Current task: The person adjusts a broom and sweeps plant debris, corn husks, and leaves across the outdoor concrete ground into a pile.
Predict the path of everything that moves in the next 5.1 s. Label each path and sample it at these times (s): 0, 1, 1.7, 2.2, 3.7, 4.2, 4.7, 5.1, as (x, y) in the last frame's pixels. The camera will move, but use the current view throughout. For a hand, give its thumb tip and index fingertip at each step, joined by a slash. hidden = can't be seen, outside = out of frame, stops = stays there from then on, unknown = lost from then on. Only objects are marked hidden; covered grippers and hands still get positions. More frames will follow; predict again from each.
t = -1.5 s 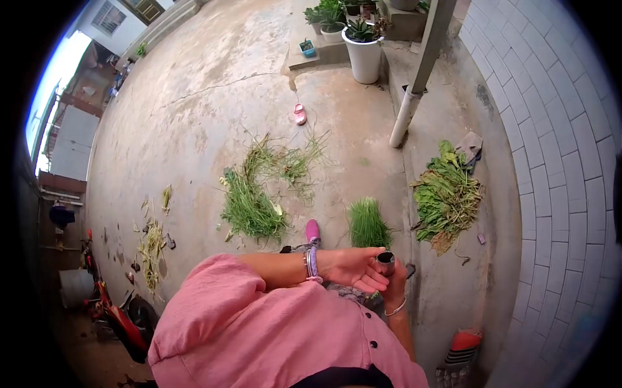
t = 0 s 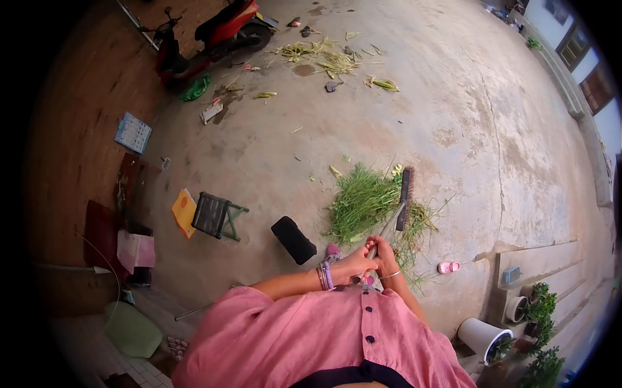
long-handled push broom: (394, 215) (319, 48) (375, 33) (372, 19) outside (390, 0) outside outside
left hand: (378, 266)/(375, 258) (327, 63)/(324, 66) (371, 29)/(370, 32) (377, 18)/(374, 20) outside/(395, 0) outside outside outside
right hand: (372, 236)/(373, 240) (317, 72)/(320, 72) (373, 45)/(373, 45) (370, 30)/(372, 29) (392, 5)/(393, 5) (391, 8)/(392, 8) outside outside

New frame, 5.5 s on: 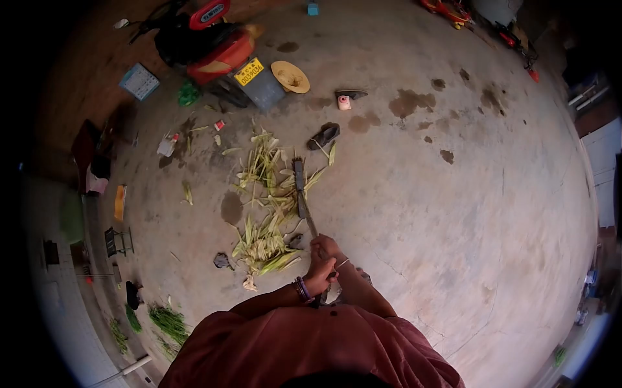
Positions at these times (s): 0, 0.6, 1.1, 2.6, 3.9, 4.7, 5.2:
long-handled push broom: (304, 206) (412, 158) (318, 132) (329, 54) (308, 64) (260, 101) (257, 107)
left hand: (336, 262)/(331, 257) (420, 186)/(418, 185) (386, 149)/(380, 151) (367, 50)/(365, 54) (345, 60)/(345, 62) (313, 74)/(307, 84) (285, 88)/(279, 88)
right hand: (315, 242)/(314, 240) (401, 187)/(401, 187) (346, 168)/(347, 169) (340, 69)/(343, 69) (322, 77)/(325, 76) (296, 101)/(297, 100) (280, 115)/(282, 112)

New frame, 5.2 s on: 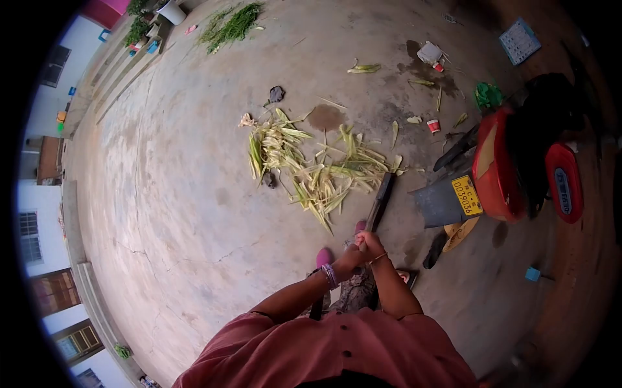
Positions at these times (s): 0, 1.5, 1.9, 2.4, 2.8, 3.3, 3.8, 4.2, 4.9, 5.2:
long-handled push broom: (375, 213) (298, 150) (271, 223) (212, 141) (206, 193) (226, 68) (304, 66) (303, 90) (358, 68) (427, 117)
left hand: (364, 269)/(368, 262) (342, 226)/(339, 217) (295, 241)/(292, 241) (226, 202)/(228, 196) (215, 210)/(212, 212) (224, 93)/(225, 94) (256, 104)/(264, 102) (264, 110)/(273, 106) (305, 111)/(313, 108) (393, 121)/(399, 118)
right hand: (359, 234)/(362, 238) (316, 200)/(316, 189) (285, 245)/(286, 243) (228, 179)/(231, 169) (218, 214)/(220, 213) (226, 100)/(229, 98) (277, 97)/(280, 99) (272, 113)/(278, 117) (317, 93)/(326, 90) (394, 119)/(396, 122)

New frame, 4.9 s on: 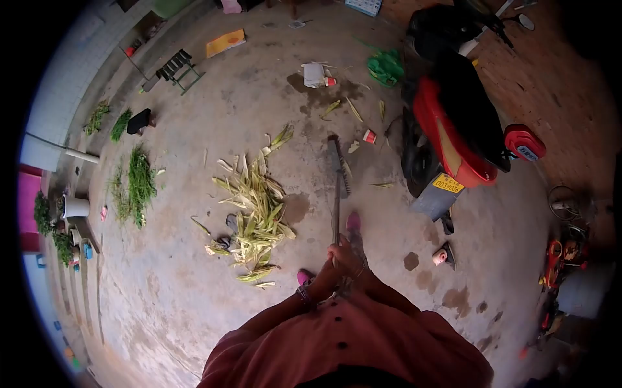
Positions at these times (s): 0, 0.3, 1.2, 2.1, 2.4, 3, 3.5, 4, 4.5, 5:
long-handled push broom: (337, 199) (405, 181) (400, 113) (402, 50) (387, 41) (352, 20) (347, 46) (351, 35) (356, 30) (352, 41)
green apron with yellow print: (386, 67) (386, 67) (386, 67) (386, 67) (386, 67) (386, 67) (386, 67) (387, 41) (383, 55) (382, 36)
left hand: (344, 275)/(344, 266) (396, 218)/(398, 212) (400, 147)/(402, 144) (404, 65)/(402, 63) (395, 58)/(395, 55) (366, 31)/(365, 31) (345, 37)/(343, 46) (352, 35)/(351, 39) (355, 30)/(354, 33) (355, 37)/(353, 41)
right hand: (330, 249)/(331, 239) (384, 204)/(386, 204) (389, 133)/(389, 133) (391, 68)/(393, 68) (382, 55)/(383, 55) (387, 46)/(386, 48) (384, 67)/(385, 68) (389, 39)/(389, 39) (380, 55)/(379, 55) (369, 30)/(367, 29)

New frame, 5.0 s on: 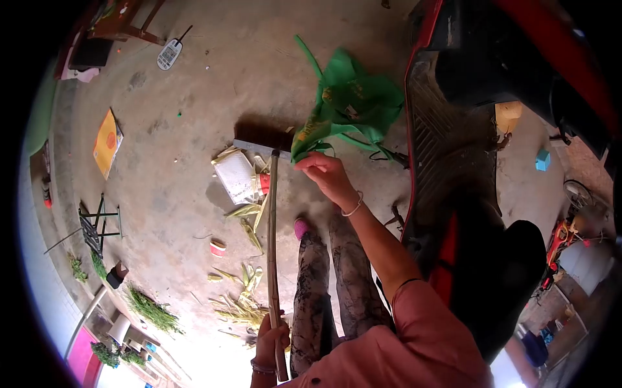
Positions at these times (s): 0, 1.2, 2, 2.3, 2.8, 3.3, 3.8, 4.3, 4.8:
long-handled push broom: (272, 228) (255, 309) outside outside (358, 383) (427, 272) (405, 237) (390, 325) outside
green apron with yellow print: (352, 104) (512, 334) (481, 380) (469, 370) (473, 364) stops
metal sickle-like hand tool: (496, 145) (496, 145) (496, 145) (496, 145) (496, 145) (496, 145) (489, 150) (557, 203) (507, 327)
left hand: (284, 328)/(282, 314) (259, 340)/(256, 341) outside outside outside (369, 387)/(364, 368) (367, 353)/(355, 337) (334, 387)/(334, 382) outside

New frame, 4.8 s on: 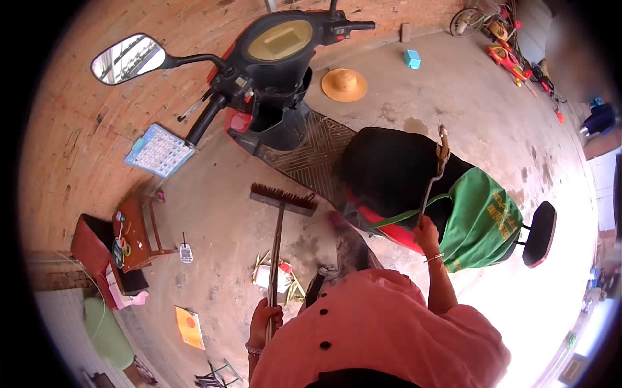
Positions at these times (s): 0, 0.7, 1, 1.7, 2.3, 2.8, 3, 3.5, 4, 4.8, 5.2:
long-handled push broom: (277, 247) (296, 212) (321, 132) (300, 150) (332, 115) (272, 171) (299, 128) (266, 171) (299, 190) (255, 278) (273, 251)
left hand: (277, 308)/(275, 304) (283, 320)/(275, 296) (315, 204)/(310, 187) (296, 158)/(294, 158) (314, 139)/(317, 139) (250, 191)/(258, 188) (281, 177)/(284, 174) (262, 213)/(259, 208) (263, 257)/(273, 245) (258, 316)/(262, 311) (291, 284)/(292, 284)
right hand: (414, 226)/(415, 223) (287, 234)/(288, 238) (318, 143)/(316, 147) (291, 165)/(290, 169) (327, 129)/(325, 133) (265, 189)/(266, 194) (292, 149)/(293, 154) (261, 188)/(262, 192) (297, 201)/(297, 206) (258, 291)/(262, 293) (279, 265)/(281, 267)

